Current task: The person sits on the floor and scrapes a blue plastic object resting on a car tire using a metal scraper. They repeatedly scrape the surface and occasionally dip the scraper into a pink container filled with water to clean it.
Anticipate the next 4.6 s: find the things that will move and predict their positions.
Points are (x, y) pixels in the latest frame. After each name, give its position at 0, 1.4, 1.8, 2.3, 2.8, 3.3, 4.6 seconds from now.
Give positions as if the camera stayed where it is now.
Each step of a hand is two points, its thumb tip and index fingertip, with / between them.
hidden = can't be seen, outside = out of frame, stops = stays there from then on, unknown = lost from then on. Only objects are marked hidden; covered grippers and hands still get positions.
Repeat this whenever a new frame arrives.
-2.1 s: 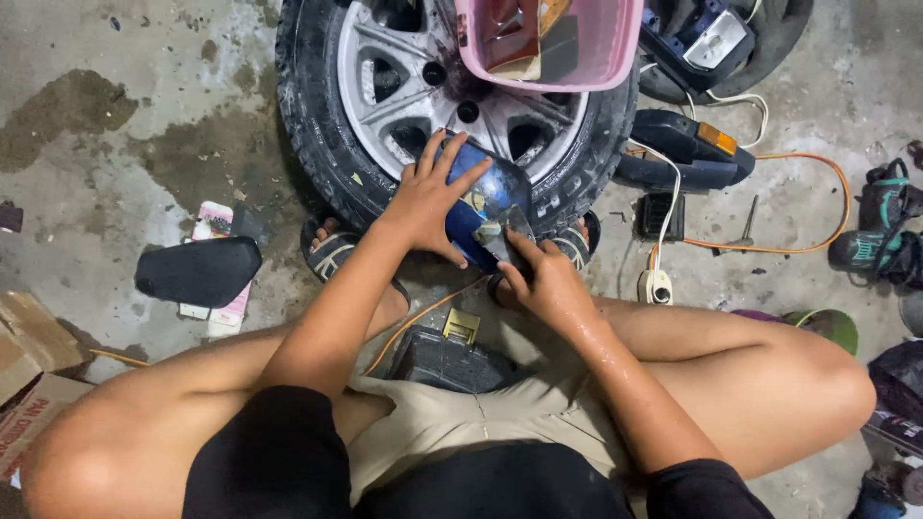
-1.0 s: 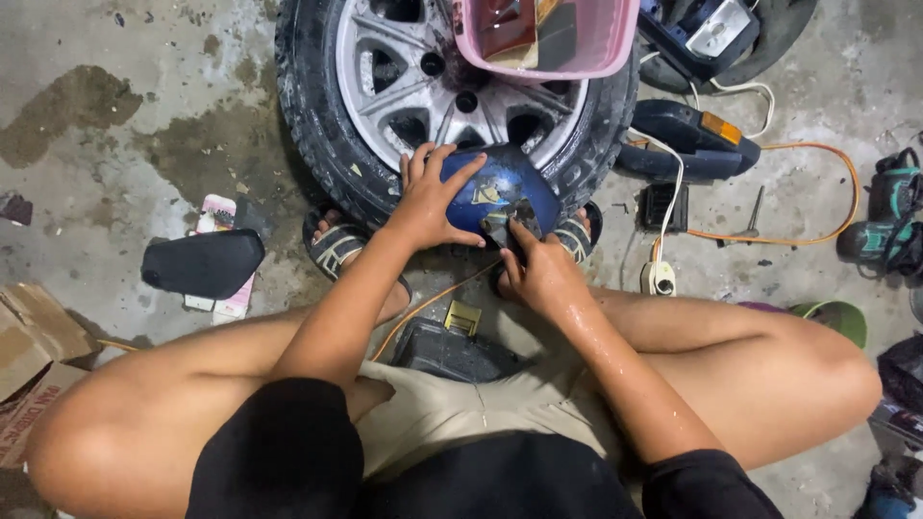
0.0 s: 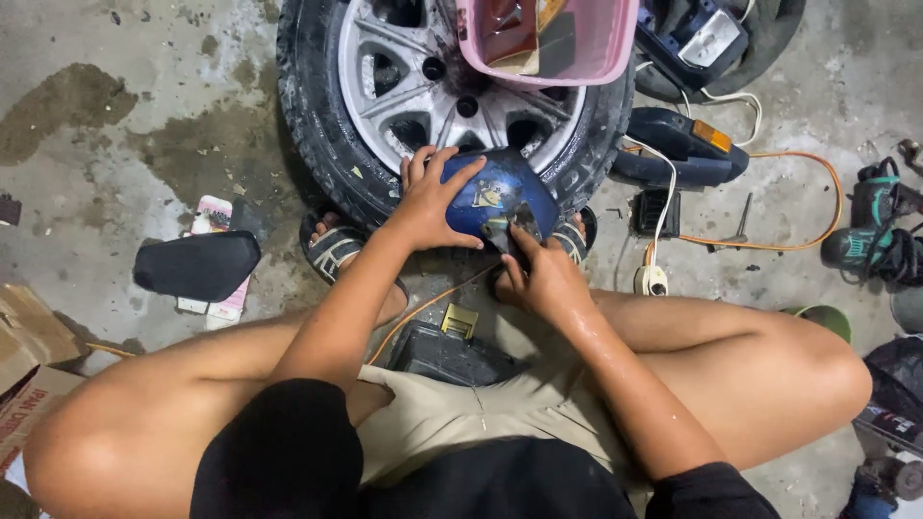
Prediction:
metal scraper with green handle: (522, 247) (520, 247) (513, 242) (514, 243) (520, 249) (504, 241) (501, 233)
left hand: (478, 244)/(483, 160) (475, 243)/(483, 159) (476, 242)/(467, 153) stops
right hand: (505, 260)/(513, 228) (507, 255)/(510, 224) (496, 248)/(501, 221) (501, 256)/(506, 225) (504, 258)/(512, 229) (486, 255)/(496, 223) (491, 250)/(493, 216)

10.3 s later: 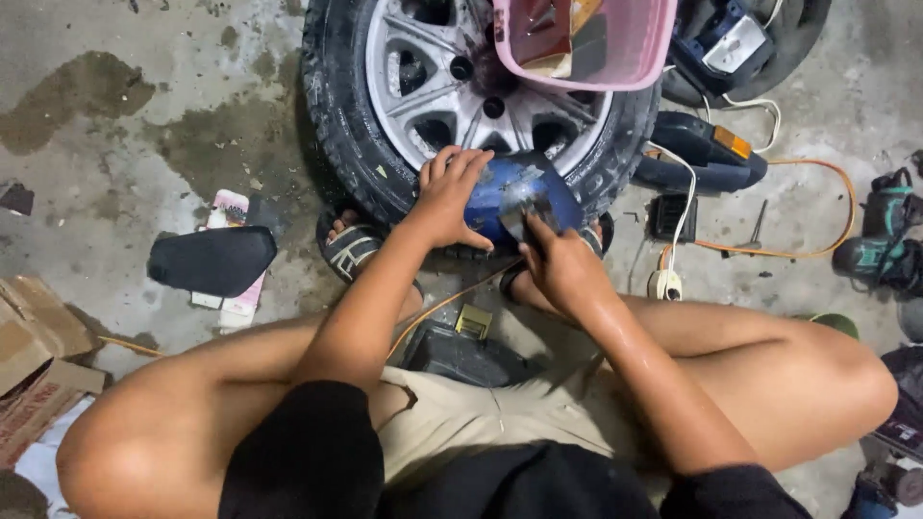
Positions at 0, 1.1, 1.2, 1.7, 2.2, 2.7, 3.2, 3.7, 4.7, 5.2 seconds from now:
blue plastic cover: (519, 198) (517, 200) (516, 200) (513, 200) (512, 200) (511, 200) (516, 200) (516, 199) (510, 195) (498, 199)
metal scraper with green handle: (538, 241) (544, 231) (553, 246) (548, 222) (552, 225) (546, 227) (538, 230) (525, 208) (524, 204) (541, 201)
right hand: (524, 250)/(529, 218) (531, 239)/(539, 208) (537, 257)/(542, 226) (533, 226)/(542, 198) (541, 229)/(547, 204) (536, 233)/(543, 208) (528, 240)/(532, 211) (512, 217)/(516, 193) (513, 211)/(518, 185) (517, 201)/(531, 170)

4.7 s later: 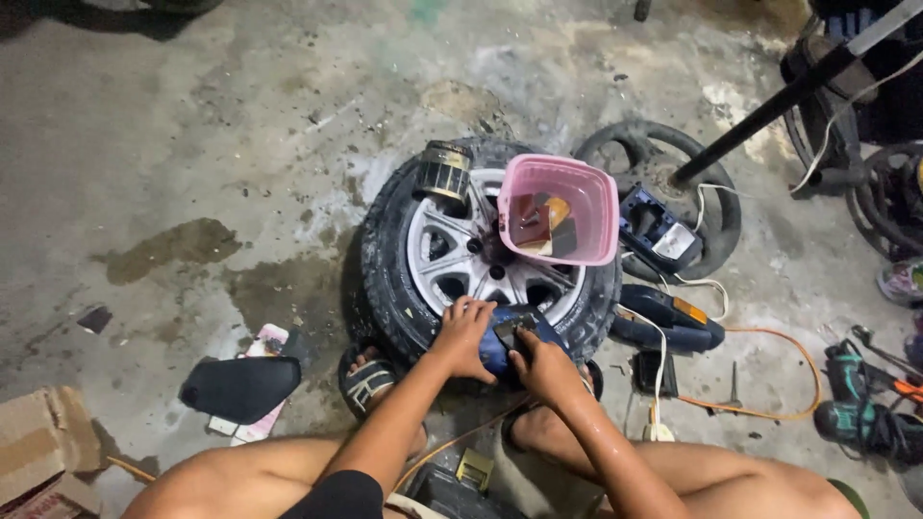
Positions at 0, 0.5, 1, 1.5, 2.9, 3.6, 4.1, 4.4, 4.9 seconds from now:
blue plastic cover: (511, 337) (500, 338) (483, 312) (480, 315) (475, 310) (468, 308) (477, 315) stops
metal scraper with green handle: (522, 347) (536, 343) (553, 348) (549, 345) (541, 345) (512, 337) (459, 290) (447, 279) (459, 269)
left hand: (494, 379)/(494, 305) (497, 382)/(496, 300) (474, 354)/(473, 273) (474, 357)/(474, 275) (469, 352)/(466, 272) (459, 330)/(453, 277) (451, 255)/(450, 253) (442, 238)/(444, 234) (449, 235)/(454, 233)
right hand: (513, 352)/(517, 332) (517, 341)/(528, 319) (529, 341)/(554, 308) (526, 340)/(550, 308) (521, 340)/(544, 309) (512, 317)/(516, 300) (479, 261)/(485, 265) (512, 232)/(522, 230) (514, 201)/(514, 214)

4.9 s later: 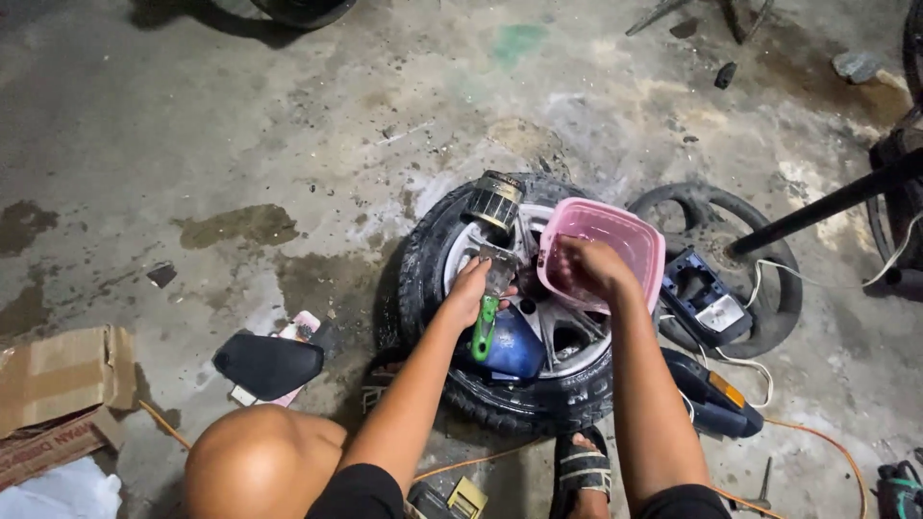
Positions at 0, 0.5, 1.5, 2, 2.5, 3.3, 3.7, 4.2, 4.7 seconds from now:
metal scraper with green handle: (492, 294) (483, 298) (497, 276) (484, 267) (476, 269) (461, 272) (424, 263) (436, 260) (456, 261)
left hand: (488, 259)/(493, 258) (479, 266)/(487, 264) (509, 290)/(495, 247) (505, 277)/(482, 239) (491, 287)/(468, 245) (465, 284)/(451, 248) (431, 275)/(413, 241) (446, 273)/(424, 240) (460, 246)/(436, 242)
right hand: (558, 239)/(555, 251) (552, 265)/(563, 269) (564, 275)/(570, 282) (493, 242)/(500, 232) (498, 238)/(503, 240) (494, 245)/(497, 222) (511, 247)/(519, 227) (517, 219)/(506, 206) (446, 261)/(456, 255)

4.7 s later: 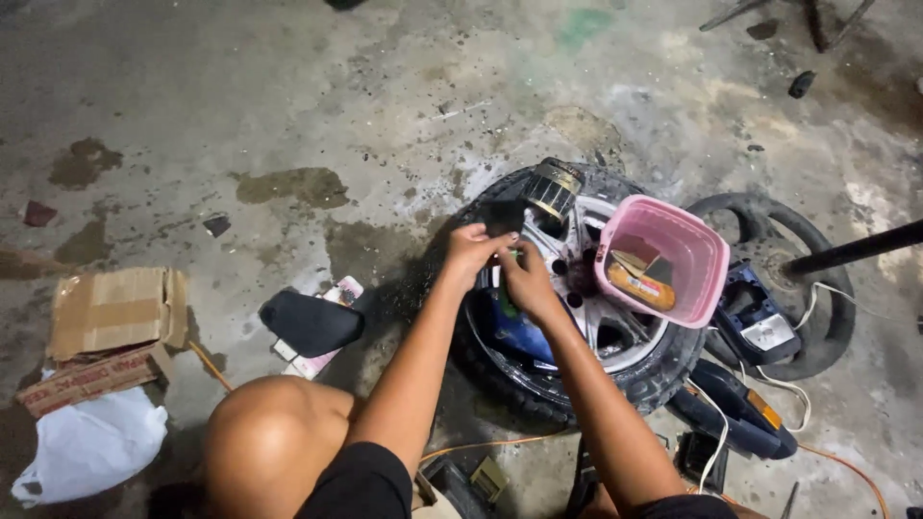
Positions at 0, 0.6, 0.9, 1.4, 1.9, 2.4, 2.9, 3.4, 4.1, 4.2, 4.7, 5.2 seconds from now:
metal scraper with green handle: (505, 248) (522, 246) (507, 253) (525, 237) (514, 241) (527, 258) (511, 266) (519, 276) (511, 304) (511, 303) (531, 304) (521, 302)
left hand: (510, 233)/(483, 226) (522, 226)/(506, 231) (492, 202)/(485, 218) (493, 207)/(502, 223) (531, 230)/(509, 238) (443, 197)/(446, 200) (534, 242)/(515, 244) (534, 247)/(537, 254) (521, 227)/(530, 236) (522, 225)/(530, 233) (545, 245)/(545, 260) (537, 229)/(544, 240)
right hand: (498, 246)/(506, 242) (513, 241)/(518, 226) (496, 254)/(499, 241) (516, 246)/(533, 221) (511, 263)/(532, 233) (528, 280)/(544, 250) (598, 254)/(593, 243) (650, 234)/(635, 241) (521, 233)/(528, 210) (522, 229)/(530, 205) (572, 194)/(586, 184) (537, 205)/(554, 177)

